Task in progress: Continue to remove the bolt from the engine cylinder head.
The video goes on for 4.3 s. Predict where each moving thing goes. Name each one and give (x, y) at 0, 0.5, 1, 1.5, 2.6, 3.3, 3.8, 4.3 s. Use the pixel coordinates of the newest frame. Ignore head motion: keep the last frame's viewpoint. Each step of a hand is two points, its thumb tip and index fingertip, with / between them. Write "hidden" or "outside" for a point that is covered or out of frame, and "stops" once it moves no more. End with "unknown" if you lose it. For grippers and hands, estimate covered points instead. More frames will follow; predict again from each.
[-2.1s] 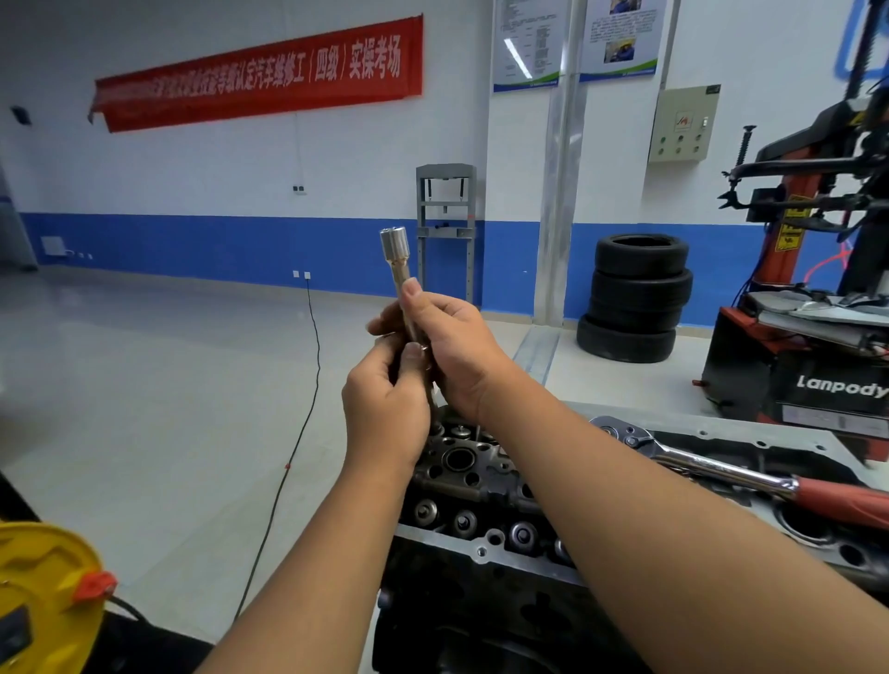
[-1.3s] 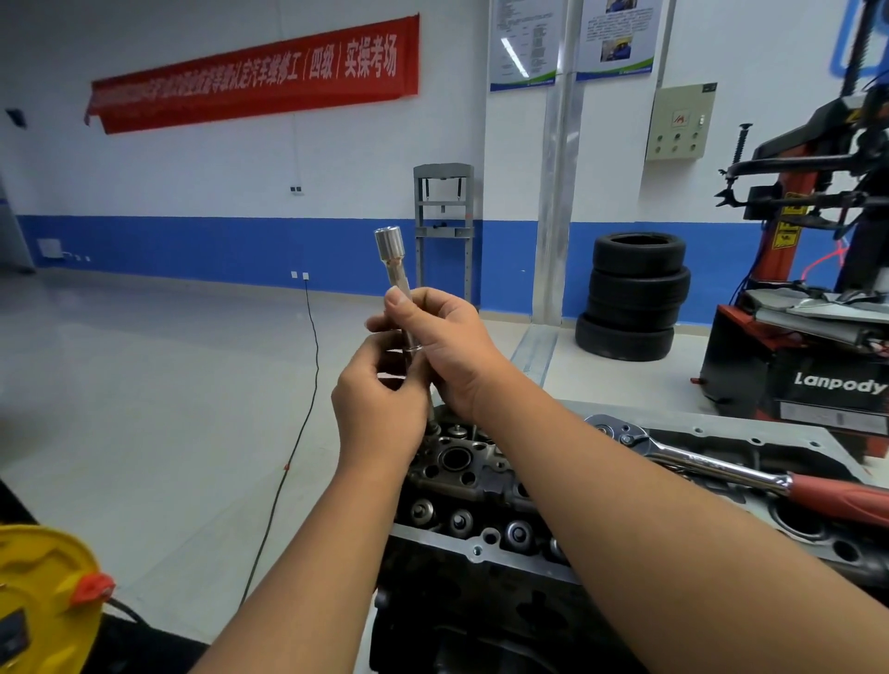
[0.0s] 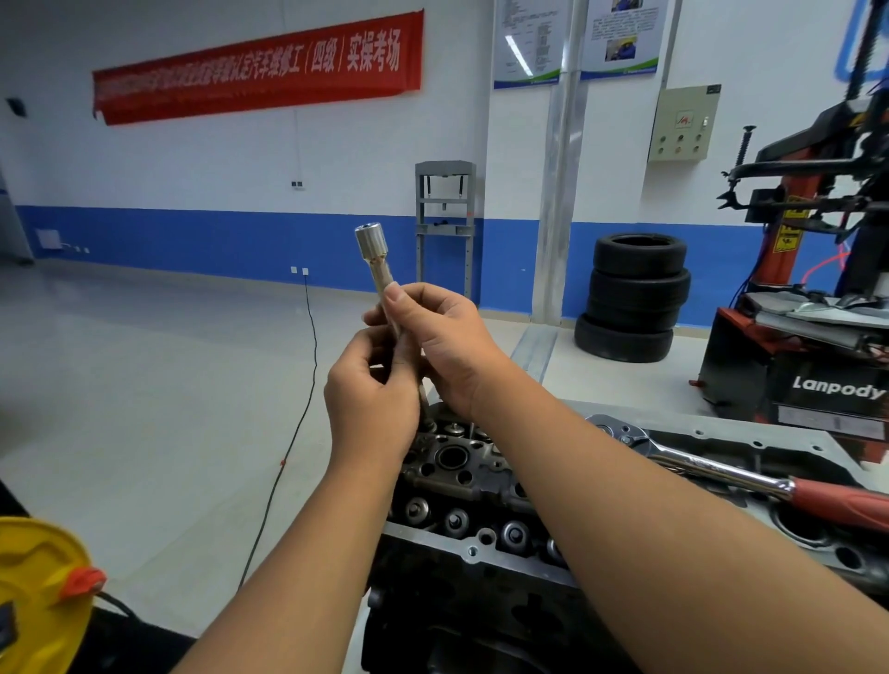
chrome socket extension bar: (383, 279) (383, 284) (387, 279) (402, 276) (409, 277) (391, 283) (395, 275) (390, 282)
long bit socket: (422, 393) (420, 395) (420, 390) (424, 387) (416, 364) (421, 389) stops
left hand: (408, 325)/(414, 328) (419, 335)/(419, 331) (404, 339)/(416, 325) (412, 341)/(424, 326) (427, 346)/(419, 338) (409, 339)/(424, 330) (415, 347)/(414, 333) (409, 339)/(416, 333)
right hand: (386, 293)/(378, 311) (384, 295)/(392, 311) (390, 295)/(380, 316) (395, 280)/(381, 313) (383, 287)/(388, 309) (396, 274)/(380, 304) (389, 281)/(383, 299) (395, 275)/(377, 308)

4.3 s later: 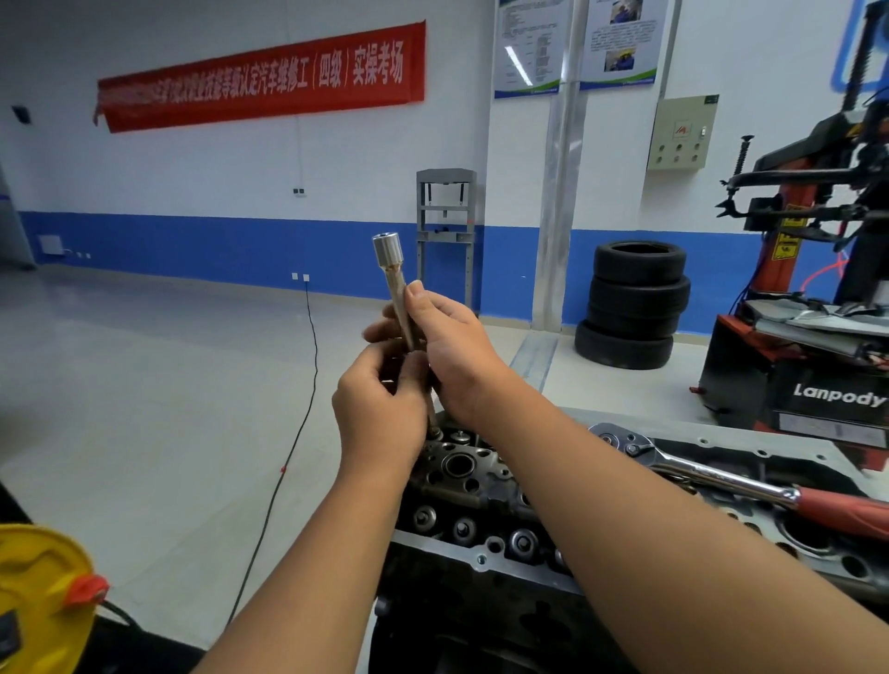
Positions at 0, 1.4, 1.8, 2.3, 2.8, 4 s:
right hand: (404, 285)/(385, 318) (388, 299)/(391, 319) (398, 289)/(384, 315) (390, 300)/(389, 318) (390, 301)/(387, 323) (386, 308)/(384, 323)

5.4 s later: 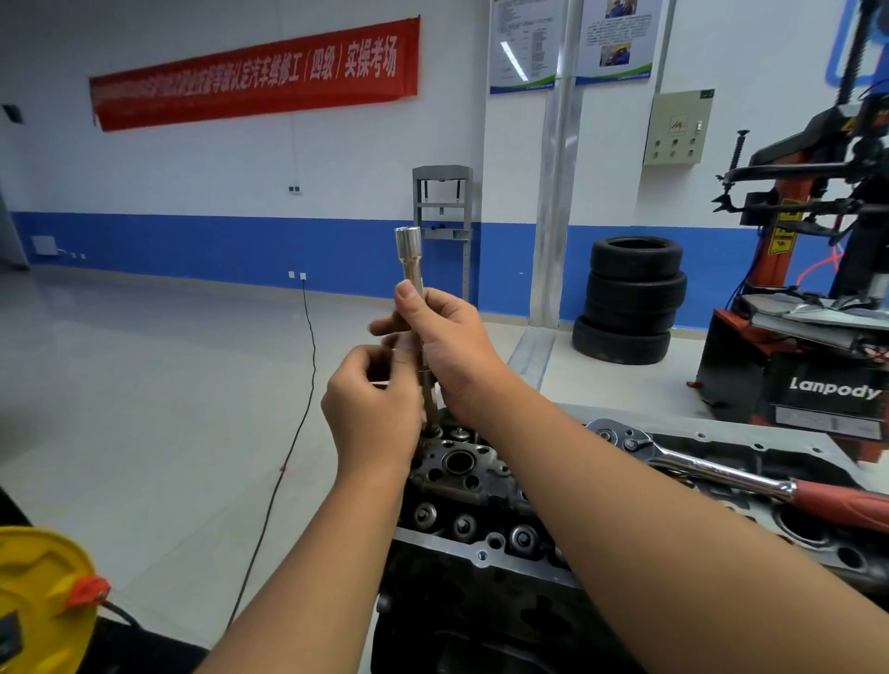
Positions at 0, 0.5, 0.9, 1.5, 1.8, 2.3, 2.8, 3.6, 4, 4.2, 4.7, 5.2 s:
chrome socket extension bar: (414, 281) (411, 278) (397, 288) (396, 288) (387, 291) (389, 289) (402, 284) (406, 281) (398, 291) (392, 284) (397, 282) (403, 282)
long bit socket: (428, 393) (426, 389) (417, 370) (412, 365) (412, 368) (411, 370) (416, 366) (429, 397) (429, 399) (428, 403) (431, 399) (425, 391)
left hand: (405, 333)/(408, 355) (400, 339)/(424, 346) (425, 360)/(414, 351) (421, 348)/(430, 335) (421, 354)/(416, 345) (422, 355)/(414, 346) (423, 350)/(419, 349) (419, 349)/(422, 349) (415, 348)/(425, 345) (420, 348)/(422, 357) (421, 344)/(432, 361) (398, 332)/(417, 363)
right hand: (394, 287)/(392, 319) (403, 284)/(403, 307) (381, 303)/(386, 319) (407, 286)/(386, 321) (386, 302)/(394, 317) (384, 297)/(388, 317) (388, 294)/(387, 315) (401, 283)/(394, 310) (403, 280)/(381, 319) (390, 286)/(382, 317) (386, 288)/(381, 324) (396, 279)/(383, 318)

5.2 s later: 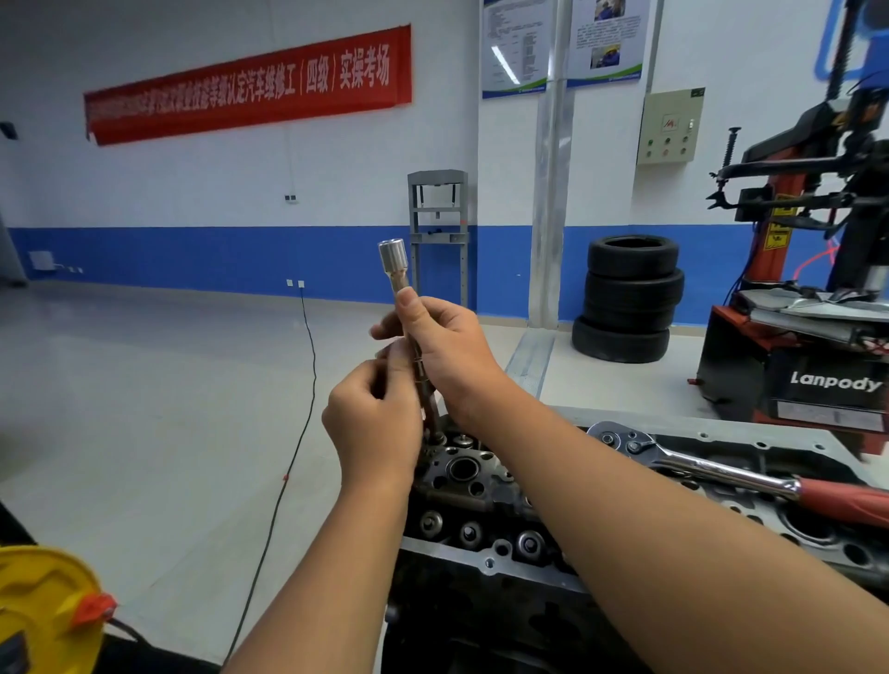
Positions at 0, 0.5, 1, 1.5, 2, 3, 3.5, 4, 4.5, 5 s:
chrome socket extension bar: (403, 290) (401, 301) (462, 267) (440, 286) (412, 305) (473, 283) (478, 290) (415, 294) (483, 284) (508, 285)
long bit socket: (428, 399) (425, 399) (443, 378) (439, 390) (432, 394) (447, 392) (448, 383) (425, 405) (453, 390) (463, 389)
left hand: (399, 340)/(419, 371) (338, 366)/(370, 375) (384, 411)/(403, 383) (391, 412)/(411, 393) (400, 410)/(424, 398) (431, 446)/(422, 420) (434, 434)/(440, 417) (438, 410)/(435, 426) (427, 426)/(453, 417) (440, 433)/(438, 437)
right hand: (396, 288)/(385, 327) (406, 279)/(402, 368) (475, 256)/(439, 334) (441, 271)/(423, 351) (417, 291)/(411, 372) (479, 275)/(446, 345) (466, 284)/(445, 348) (383, 322)/(404, 356) (450, 290)/(445, 331) (478, 285)/(464, 322)

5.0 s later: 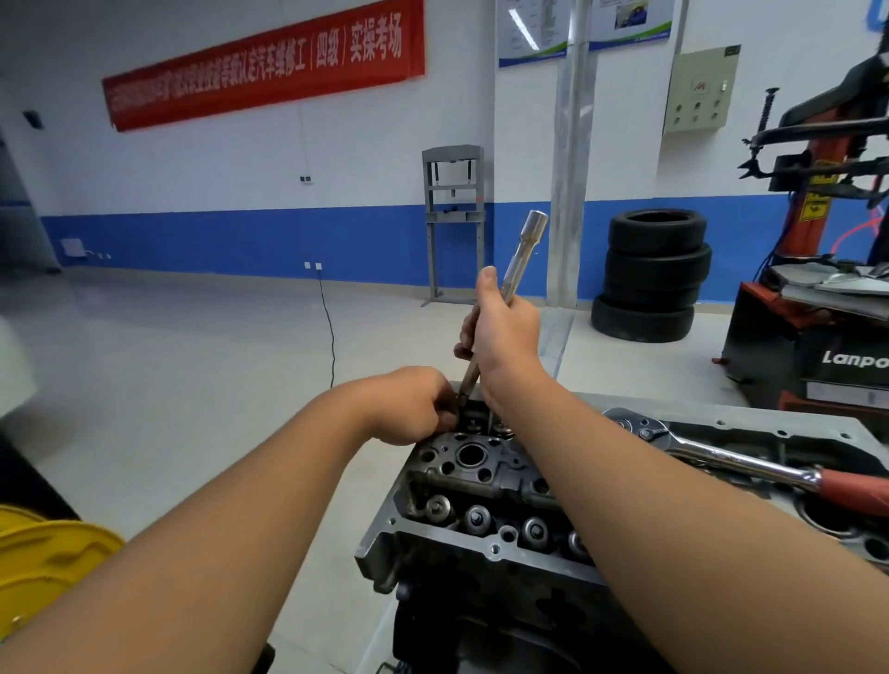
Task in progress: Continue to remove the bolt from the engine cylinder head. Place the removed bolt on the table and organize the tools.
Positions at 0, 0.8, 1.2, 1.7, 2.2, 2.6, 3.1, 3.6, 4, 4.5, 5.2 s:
chrome socket extension bar: (517, 268) hidden hidden hidden hidden hidden hidden outside (775, 464) hidden hidden
long bit socket: (471, 375) outside hidden hidden hidden hidden hidden outside (680, 565) outside hidden
long dark cylinder head bolt: (453, 416) outside hidden hidden hidden hidden hidden hidden hidden hidden hidden
red-handled ratchet wrench: (770, 470) (770, 470) (770, 470) (770, 470) (770, 470) (770, 470) (770, 470) (770, 470) (739, 465) outside hidden
left hand: (449, 418)/(447, 422) outside unknown
right hand: (486, 269)/(472, 307) outside unknown

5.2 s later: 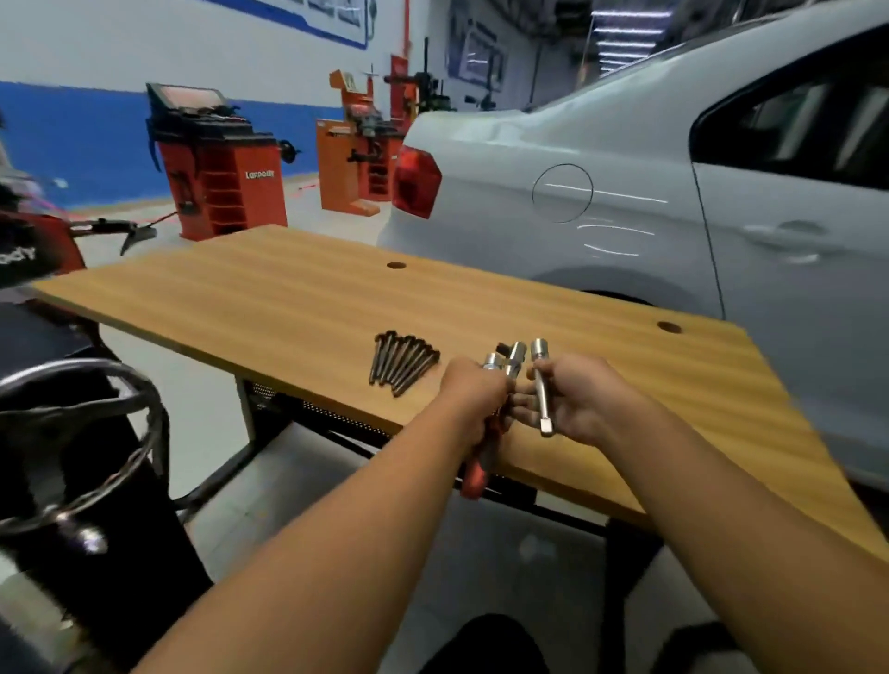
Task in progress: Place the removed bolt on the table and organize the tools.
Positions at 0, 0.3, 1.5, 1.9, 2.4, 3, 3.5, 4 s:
chrome socket extension bar: (542, 388) (525, 408) (481, 408) hidden hidden hidden hidden hidden
long bit socket: (493, 364) (494, 363) (483, 382) (483, 382) (483, 382) (483, 382) (483, 382) hidden
red-handled ratchet wrench: (497, 411) (502, 412) (510, 378) (510, 378) (510, 378) (510, 378) (510, 378) hidden
gray engine cylinder head: hidden hidden hidden hidden hidden hidden (11, 229) (323, 261)
left hand: (508, 394)/(508, 391) (501, 377)/(491, 378) (109, 311)/(109, 299) unknown
right hand: (537, 372)/(520, 380) (561, 405)/(541, 405) (243, 287)/(234, 273) outside outside outside (211, 178)/(221, 170) (392, 222)/(400, 221)

